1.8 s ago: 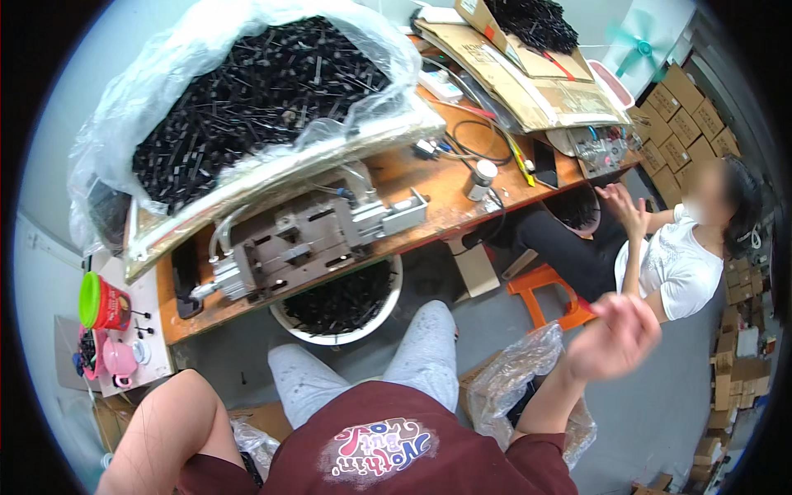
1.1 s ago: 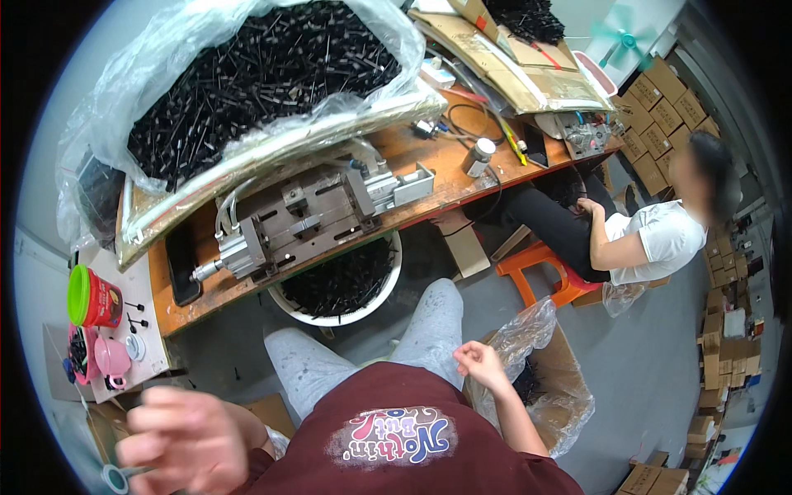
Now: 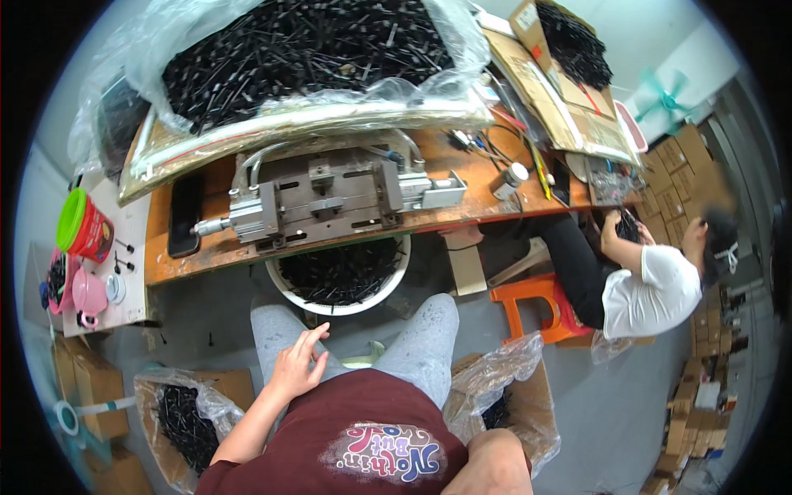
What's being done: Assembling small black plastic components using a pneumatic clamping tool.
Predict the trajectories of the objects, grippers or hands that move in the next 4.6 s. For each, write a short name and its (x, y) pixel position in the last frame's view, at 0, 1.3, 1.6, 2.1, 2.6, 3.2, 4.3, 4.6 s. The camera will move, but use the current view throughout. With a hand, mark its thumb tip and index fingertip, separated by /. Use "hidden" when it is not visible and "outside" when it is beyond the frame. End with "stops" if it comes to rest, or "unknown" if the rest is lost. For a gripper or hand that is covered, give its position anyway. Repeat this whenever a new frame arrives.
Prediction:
white round basket of black parts: (339, 271) (339, 271) (348, 289) (351, 303) (341, 295) (329, 261) stops
pale green stool: (363, 358) (363, 358) (357, 355) (338, 346) (348, 344) hidden hidden hidden
left hand: (323, 356)/(325, 325) (284, 299)/(263, 285) (287, 295)/(275, 285) (294, 313)/(290, 309) (291, 317)/(258, 299) (324, 286)/(320, 250) (418, 409)/(413, 402) (429, 409)/(432, 401)
right hand: outside (351, 355)/(353, 349) (350, 382)/(349, 375) (349, 366)/(345, 348) (375, 357)/(365, 340) (342, 133)/(340, 117) (381, 81)/(383, 79) (412, 92)/(412, 89)

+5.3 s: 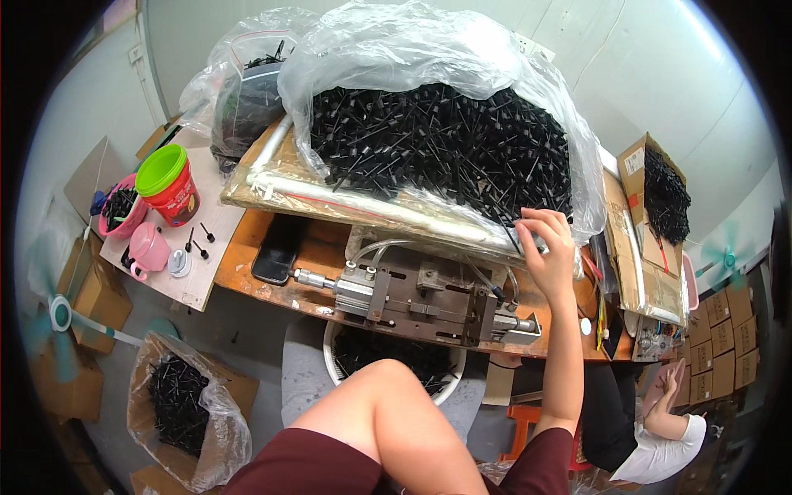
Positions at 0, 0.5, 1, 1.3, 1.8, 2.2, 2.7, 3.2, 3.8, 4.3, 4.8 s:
black plastic wand with cap: hidden hidden (535, 168) (428, 318) (417, 308) (417, 306) (417, 305) hidden hidden hidden hidden
black plastic wand with cap: hidden hidden hidden hidden (466, 305) (476, 294) (444, 318) (424, 306) (416, 303) hidden hidden
black plastic wand with cap: hidden hidden hidden hidden hidden hidden hidden hidden (455, 199) (424, 275) (412, 306)
left hand: outside outside (426, 368)/(448, 339) (413, 338)/(419, 302) (411, 355)/(414, 338) (411, 350)/(413, 334) (411, 351)/(413, 335) (438, 228)/(432, 216) (456, 207)/(452, 194) (420, 316)/(424, 300) (406, 353)/(410, 338)
right hand: (519, 227)/(521, 223) (493, 217)/(494, 189) (524, 178)/(526, 167) (463, 311)/(459, 295) (465, 322)/(473, 314) (466, 334)/(470, 314) (433, 352)/(443, 338) (419, 354)/(424, 343) (410, 349)/(414, 340) (468, 195)/(476, 189) (441, 170)/(455, 166)

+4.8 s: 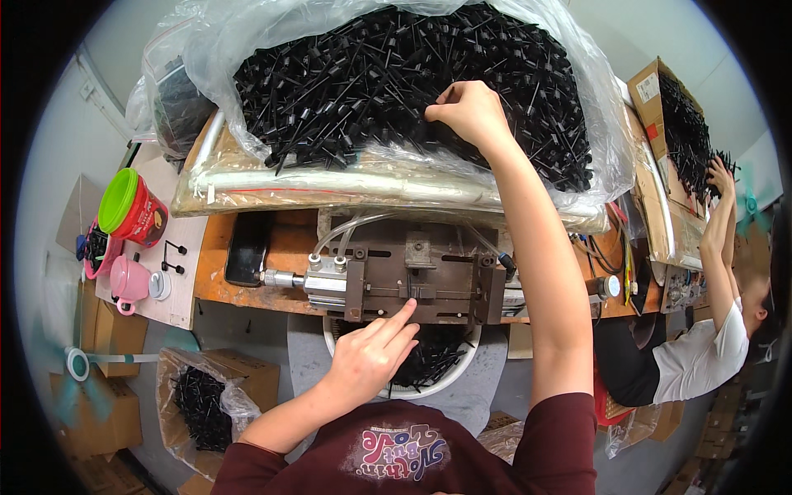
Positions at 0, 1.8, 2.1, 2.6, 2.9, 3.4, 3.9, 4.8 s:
black plastic wand with cap: hidden (471, 298) (462, 308) (467, 315) (437, 321) (417, 285) (418, 299) hidden
black plastic wand with cap: hidden (502, 301) (495, 306) (476, 320) (461, 323) (469, 325) (442, 347) (417, 288)
black plastic wand with cap: hidden (513, 306) (506, 311) (483, 311) (474, 318) (505, 326) (487, 322) (504, 319)
left hand: (409, 344)/(411, 328) (413, 345)/(417, 331) (415, 337)/(417, 323) (439, 368)/(439, 342) (424, 365)/(430, 349) (414, 337)/(416, 324) (429, 372)/(438, 331) (411, 339)/(416, 324)
right hand: (427, 116)/(444, 109) (493, 301)/(493, 291) (484, 315)/(484, 293) (456, 323)/(457, 310) (453, 324)/(451, 310) (487, 332)/(484, 315) (483, 328)/(470, 314) (486, 352)/(499, 322)

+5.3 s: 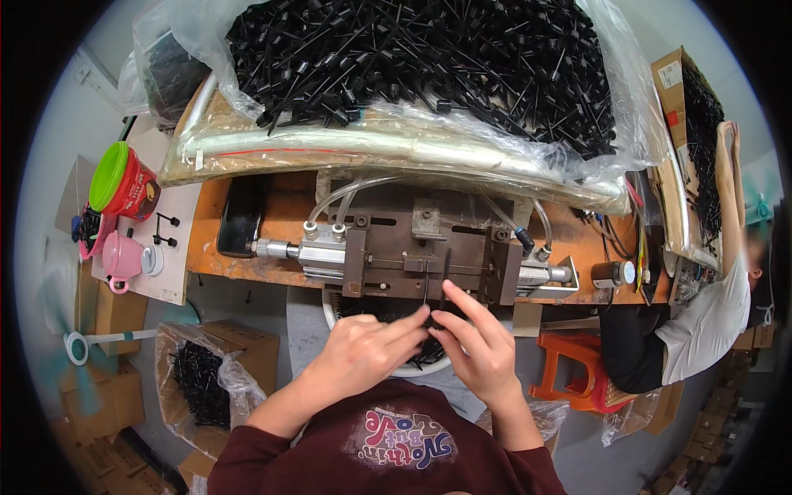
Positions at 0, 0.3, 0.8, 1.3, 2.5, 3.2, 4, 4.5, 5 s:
black plastic wand with cap: (443, 292) (425, 261) (426, 255) (395, 308) hidden hidden hidden hidden hidden
left hand: (413, 347)/(419, 330) (415, 393)/(409, 358) (474, 467)/(496, 440) outside (416, 430)/(425, 424) (406, 415)/(412, 414) (410, 411)/(422, 402) (403, 351)/(416, 338) (419, 317)/(433, 279)
right hand: (438, 331)/(442, 314) (428, 325)/(424, 304) (430, 321)/(426, 302) (406, 361)/(404, 351) (466, 90)/(460, 64) (467, 82)/(464, 65) (492, 104)/(499, 89) (528, 99)/(533, 87) (505, 115)/(496, 88)

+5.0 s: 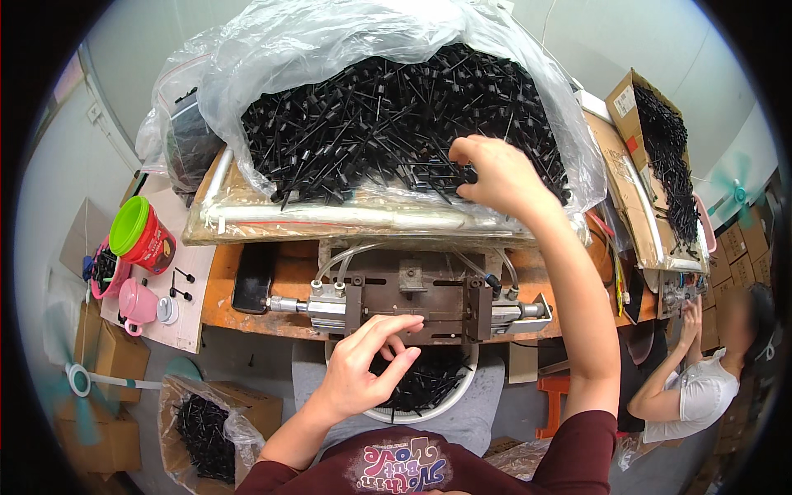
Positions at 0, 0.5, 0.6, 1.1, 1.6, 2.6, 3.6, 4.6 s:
black plastic wand with cap: hidden (455, 155) (460, 151) (441, 273) (427, 393) (405, 345) (400, 362) (407, 346)
black plastic wand with cap: hidden hidden hidden hidden (416, 379) (388, 367) (384, 374) (369, 366)
left hand: (409, 352)/(418, 319) (407, 354)/(417, 323) (406, 352)/(416, 321) (406, 323)/(375, 250) (424, 384)/(438, 388) (407, 361)/(416, 358) (400, 371)/(411, 367) (382, 364)/(395, 353)
right hand: (469, 182)/(459, 160) (467, 166)/(467, 152) (474, 162)/(473, 150) (460, 270)/(460, 262) (429, 374)/(428, 365) (415, 398)/(425, 382) (405, 406)/(412, 393) (409, 395)/(414, 378)

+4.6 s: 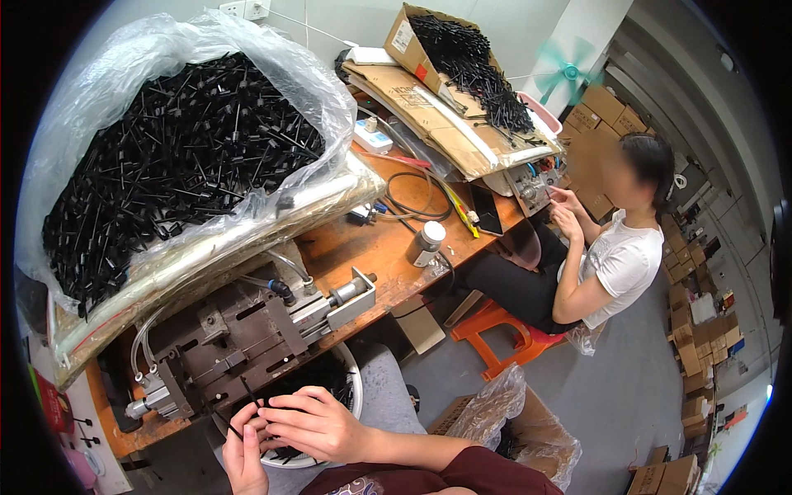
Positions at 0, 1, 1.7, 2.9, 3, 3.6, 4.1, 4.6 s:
black plastic wand with cap: (251, 394) (250, 393) (246, 404) (241, 404) (240, 404) (244, 402) (241, 405) (239, 409)
right hand: (284, 440)/(272, 423) (276, 444)/(269, 429) (276, 444)/(268, 431) (277, 449)/(267, 434) (277, 448)/(267, 434) (279, 447)/(271, 433) (277, 455)/(268, 439) (273, 458)/(265, 442)

